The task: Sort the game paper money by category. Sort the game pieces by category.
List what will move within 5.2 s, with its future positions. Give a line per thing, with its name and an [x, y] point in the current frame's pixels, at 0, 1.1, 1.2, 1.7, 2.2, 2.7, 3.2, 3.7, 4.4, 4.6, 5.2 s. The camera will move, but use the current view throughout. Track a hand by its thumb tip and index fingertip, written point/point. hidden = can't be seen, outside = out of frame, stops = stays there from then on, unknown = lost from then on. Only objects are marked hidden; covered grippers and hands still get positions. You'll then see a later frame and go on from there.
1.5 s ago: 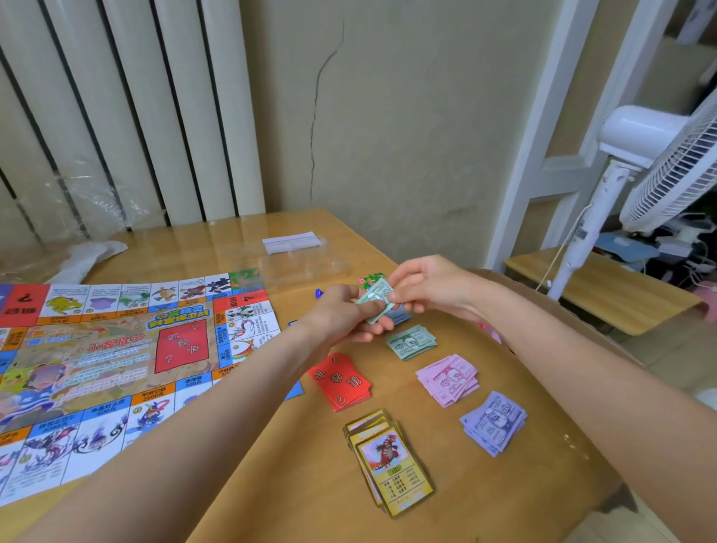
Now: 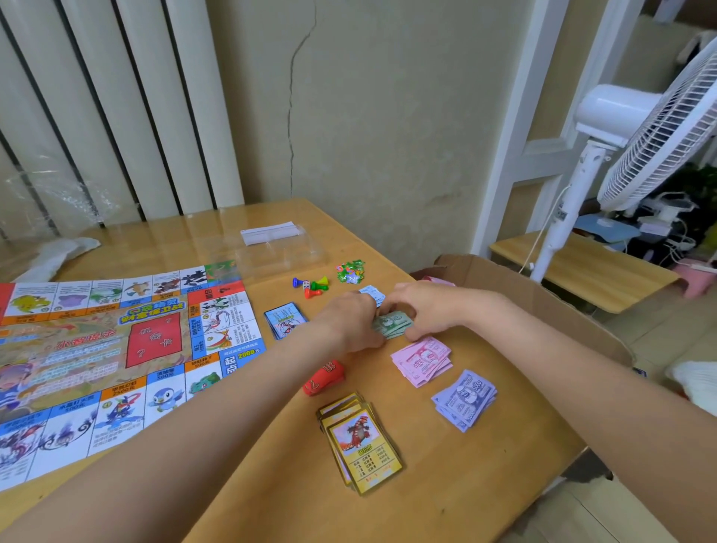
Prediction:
left hand: [383, 331]/[370, 317] [354, 308]/[348, 308] [356, 309]/[345, 306] [361, 303]/[351, 294] [340, 302]/[341, 282] [238, 285]/[265, 279] [196, 293]/[221, 285] [262, 292]/[277, 290] [289, 279]/[305, 278] [290, 278]/[307, 278] [295, 276]/[314, 276]
right hand: [405, 334]/[379, 311] [378, 307]/[358, 292] [379, 307]/[359, 292] [379, 310]/[363, 292] [386, 305]/[361, 288] [317, 270]/[307, 277] [278, 270]/[264, 279] [345, 252]/[331, 258] [347, 279]/[335, 269] [348, 277]/[342, 265] [349, 267]/[345, 255]

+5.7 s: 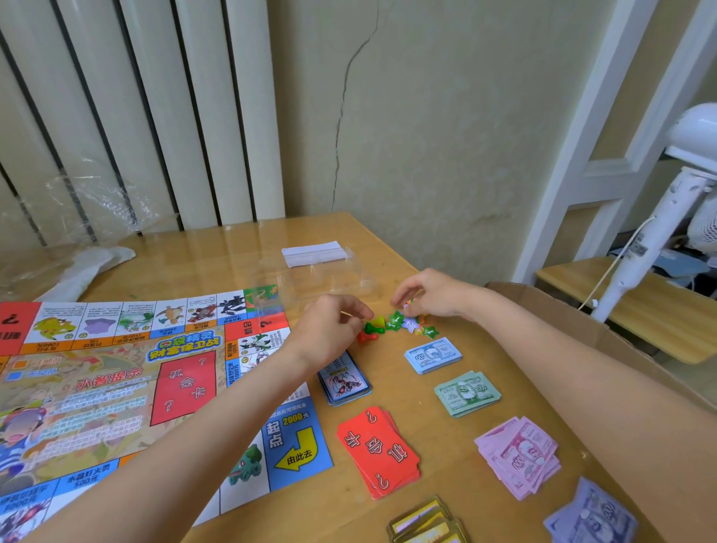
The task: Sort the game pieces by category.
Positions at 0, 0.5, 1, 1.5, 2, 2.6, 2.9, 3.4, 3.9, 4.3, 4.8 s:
green star token: hidden hidden [423, 311] [423, 311] [422, 312] [428, 310] [439, 306] [463, 329] [450, 324] stops
green star token: hidden hidden hidden hidden hidden hidden hidden hidden [393, 314] [383, 316] [434, 303]
left hand: [353, 315]/[373, 317] [387, 318]/[409, 306] [381, 325]/[404, 314] [399, 315]/[424, 297] [397, 321]/[423, 311] [402, 325]/[421, 306] [402, 322]/[416, 311] [401, 315]/[408, 294] [376, 302]/[392, 287] [376, 316]/[375, 305] [378, 320]/[375, 314]
right hand: [402, 314]/[390, 305] [422, 332]/[427, 326] [443, 334]/[441, 329] [428, 297]/[436, 299] [414, 301]/[420, 301] [423, 304]/[419, 292] [436, 299]/[430, 287] [458, 342]/[444, 329] [450, 319]/[441, 310] [385, 315]/[387, 309] [432, 297]/[428, 296]

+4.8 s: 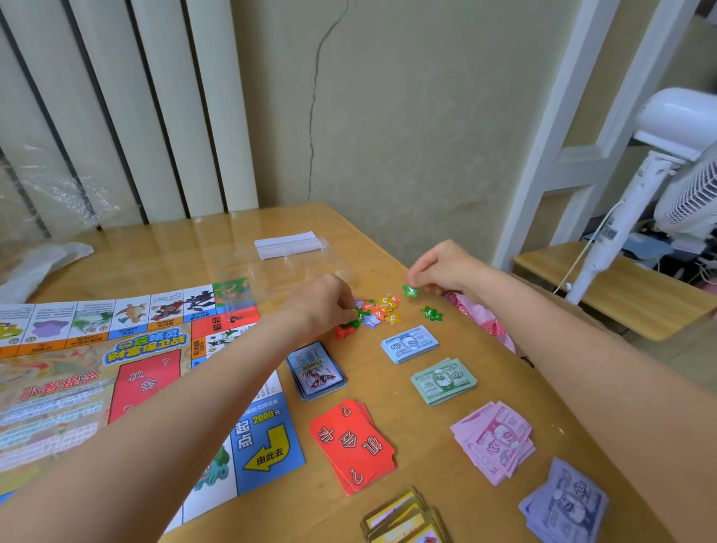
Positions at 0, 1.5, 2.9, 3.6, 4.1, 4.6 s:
left hand: [354, 310]/[351, 304] [362, 309]/[383, 296] [370, 304]/[384, 285] [364, 300]/[388, 291] [360, 311]/[377, 300] [353, 300]/[385, 291]
right hand: [409, 284]/[404, 284] [393, 282]/[382, 271] [397, 290]/[394, 287] [382, 288]/[389, 281] [371, 294]/[385, 293] [388, 301]/[382, 300]

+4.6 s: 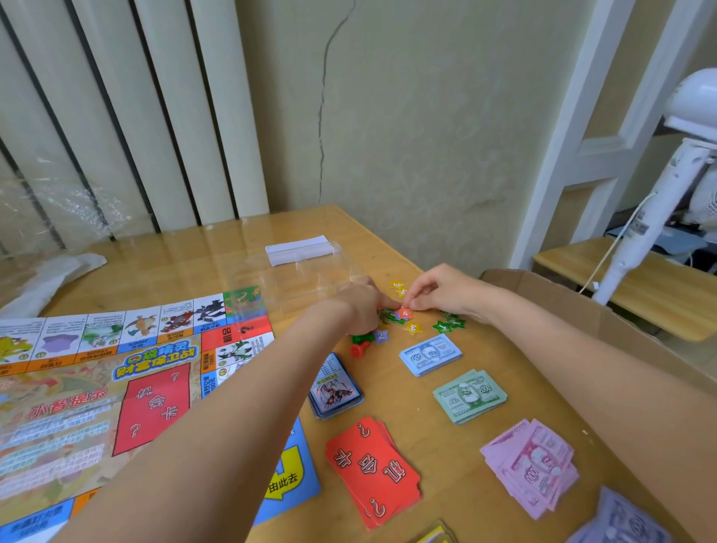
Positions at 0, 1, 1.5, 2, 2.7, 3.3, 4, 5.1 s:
yellow star token: hidden hidden hidden hidden hidden hidden [389, 286] [376, 273]
left hand: [369, 307]/[402, 297] [392, 310]/[399, 302] [373, 300]/[398, 301] [365, 300]/[395, 300] [371, 301]/[383, 299] [375, 305]/[380, 299] [387, 292]/[386, 288] [373, 270]/[369, 270]
right hand: [406, 308]/[400, 307] [407, 326]/[401, 314] [408, 332]/[403, 318] [412, 327]/[406, 321] [410, 324]/[398, 310] [417, 321]/[417, 312] [417, 333]/[409, 318] [379, 280]/[378, 276]

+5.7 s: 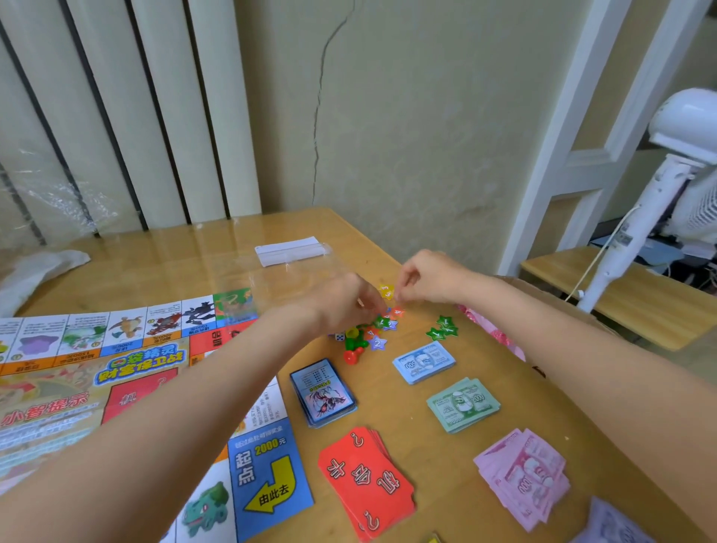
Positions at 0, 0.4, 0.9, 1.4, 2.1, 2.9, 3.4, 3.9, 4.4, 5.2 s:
yellow star token: hidden hidden [368, 315] [368, 319] [404, 286] hidden hidden hidden hidden hidden
purple star token: hidden hidden hidden hidden [392, 327] [390, 328] [382, 287] [370, 299] [359, 301] [355, 303]
left hand: [372, 308]/[388, 306] [353, 316]/[378, 316] [330, 296]/[355, 298] [346, 310]/[365, 307] [345, 308]/[365, 308] [348, 314]/[364, 310] [377, 290]/[381, 286] [362, 301]/[366, 300] [355, 301]/[357, 298] [349, 301]/[355, 297]
right hand: [397, 297]/[396, 294] [394, 326]/[385, 322] [373, 316]/[367, 308] [371, 323]/[371, 315] [415, 288]/[411, 287] [389, 327]/[379, 315] [385, 295]/[389, 284] [423, 328]/[428, 323] [407, 303]/[377, 314] [421, 304]/[382, 319]

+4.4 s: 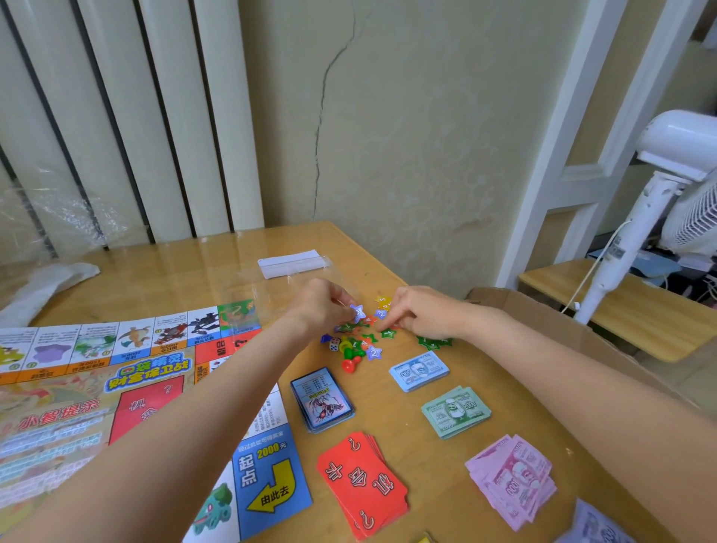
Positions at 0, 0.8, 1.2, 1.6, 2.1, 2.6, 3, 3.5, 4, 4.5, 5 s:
left hand: [354, 312]/[355, 309] [348, 312]/[354, 308] [373, 334]/[390, 331] [356, 330]/[377, 329] [370, 314]/[382, 315] [385, 335]/[383, 336] [376, 331]/[392, 328] [390, 336]/[415, 325] [375, 334]/[398, 324] [351, 323]/[373, 327] [327, 334]/[352, 343]
right hand: [403, 314]/[375, 325] [417, 315]/[380, 330] [424, 317]/[389, 330] [428, 312]/[388, 324] [435, 312]/[406, 321] [418, 338]/[412, 323] [414, 312]/[409, 306] [426, 330]/[411, 303] [404, 330]/[403, 318] [378, 335]/[380, 330] [375, 360]/[374, 356]

